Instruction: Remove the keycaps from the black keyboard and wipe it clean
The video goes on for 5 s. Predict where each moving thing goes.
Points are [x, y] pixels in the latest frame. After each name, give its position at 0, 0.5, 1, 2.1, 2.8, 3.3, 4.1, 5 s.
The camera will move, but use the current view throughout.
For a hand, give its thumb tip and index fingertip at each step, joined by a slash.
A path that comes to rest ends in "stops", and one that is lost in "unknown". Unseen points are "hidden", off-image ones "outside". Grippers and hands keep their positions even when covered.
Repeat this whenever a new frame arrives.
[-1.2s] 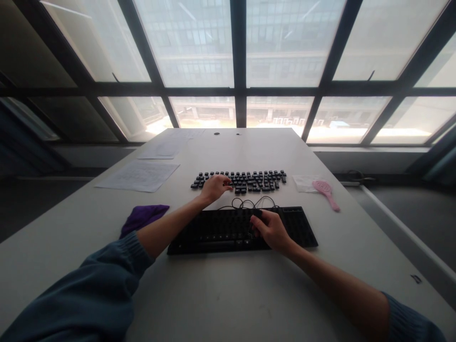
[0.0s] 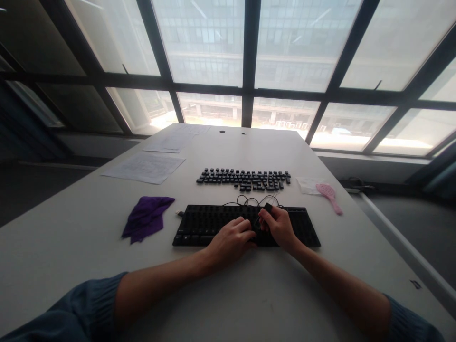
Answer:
small black keycap: hidden hidden [254, 237] [233, 187] stops
left hand: [255, 245]/[255, 239] [255, 244]/[255, 238] [255, 240]/[256, 237] [233, 188]/[234, 186] [238, 189]/[238, 185] [246, 246]/[247, 234] [248, 244]/[247, 241] [246, 241]/[248, 239]

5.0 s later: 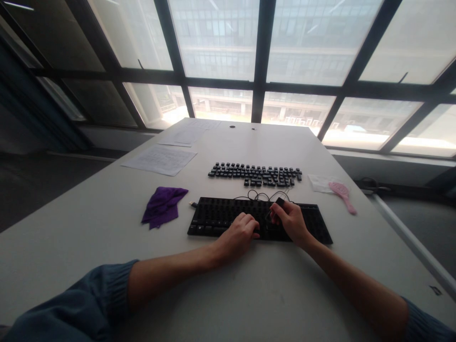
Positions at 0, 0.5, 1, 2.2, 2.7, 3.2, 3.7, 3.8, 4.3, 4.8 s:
black wire keycap puller: [278, 206] [277, 205] [278, 206] [278, 205] [278, 205] [277, 206] [266, 206] [264, 208] [261, 211] [262, 213]
small black keycap: hidden hidden [257, 232] [239, 178] [241, 182] stops
left hand: [257, 233]/[258, 231] [259, 238]/[260, 230] [260, 236]/[261, 233] [240, 182]/[239, 179] [244, 185]/[242, 181] [241, 181]/[242, 183] [247, 221]/[250, 218] [250, 226]/[251, 223] [250, 224]/[253, 227] [259, 231]/[259, 223]
right hand: [272, 204]/[273, 212] [272, 204]/[273, 212] [272, 204]/[273, 212] [272, 204]/[273, 212] [272, 204]/[273, 212] [271, 205]/[272, 213] [261, 209]/[262, 215] [258, 210]/[260, 218] [255, 217]/[259, 225] [257, 218]/[257, 224]

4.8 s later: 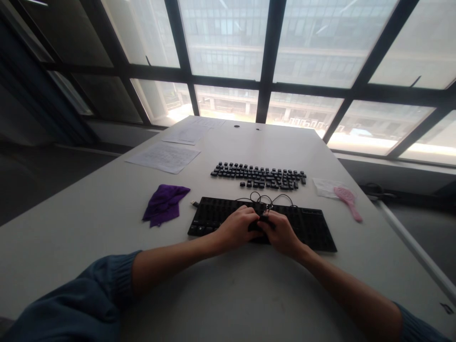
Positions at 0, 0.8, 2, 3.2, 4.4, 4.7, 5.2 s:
small black keycap: hidden [260, 222] [258, 218] [243, 176] hidden hidden hidden
left hand: [261, 235]/[261, 226] [262, 230]/[260, 226] [258, 225]/[262, 223] [242, 178]/[246, 177] [244, 193]/[246, 193] [248, 231]/[250, 225] [247, 231]/[247, 229]
right hand: [259, 221]/[260, 227] [262, 218]/[263, 225] [262, 214]/[266, 223] [265, 210]/[268, 220] [265, 211]/[267, 221] [260, 216]/[262, 224] [252, 221]/[253, 228]

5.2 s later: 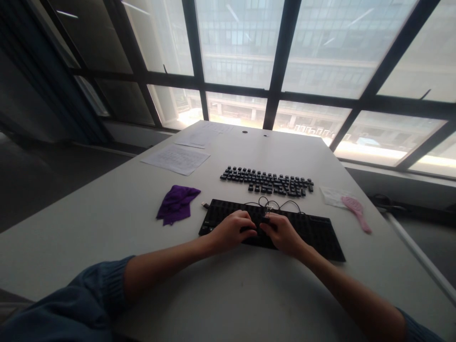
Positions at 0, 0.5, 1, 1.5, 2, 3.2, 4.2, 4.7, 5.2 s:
small black keycap: hidden hidden hidden [261, 222] [261, 221] [246, 182] [245, 182] [246, 182] hidden
left hand: [256, 234]/[256, 232] [262, 236]/[264, 233] [263, 234]/[262, 230] [259, 230]/[261, 223] [260, 229]/[263, 223] [247, 184]/[248, 182] [246, 184]/[248, 184] [246, 183]/[247, 185] [240, 173]/[240, 175]
right hand: [261, 225]/[262, 232] [263, 224]/[267, 233] [264, 222]/[268, 231] [265, 219]/[267, 228] [266, 218]/[267, 225] stops

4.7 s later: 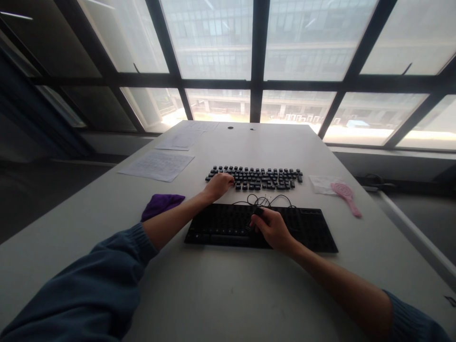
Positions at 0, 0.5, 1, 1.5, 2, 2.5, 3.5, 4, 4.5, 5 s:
long black spacebar keycap: [229, 239] [229, 239] hidden hidden hidden hidden [228, 240] [228, 241] [231, 235] [229, 214]
left hand: [232, 182]/[235, 185] [223, 174]/[224, 176] [230, 221]/[234, 220] [234, 249]/[240, 240] [236, 243]/[241, 238] [235, 241]/[238, 239] [237, 240]/[238, 238] [237, 241]/[238, 238] [236, 241]/[237, 237] [230, 222]/[233, 217]

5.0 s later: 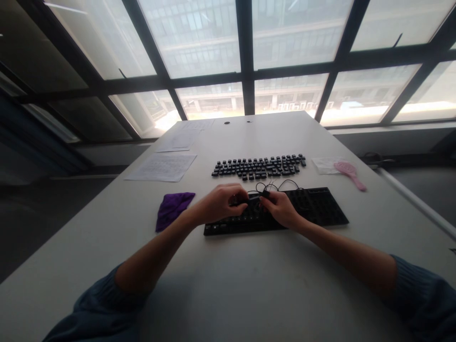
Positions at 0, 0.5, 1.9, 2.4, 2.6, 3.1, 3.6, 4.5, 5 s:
long black spacebar keycap: [244, 198] [223, 173] [231, 181] stops
left hand: [245, 206]/[246, 202] [229, 173]/[228, 170] [231, 179]/[231, 175] [231, 180]/[232, 175] [226, 170]/[226, 167] [217, 209]/[221, 206] [230, 236]/[235, 233] [228, 231]/[230, 229] [229, 234]/[230, 233]

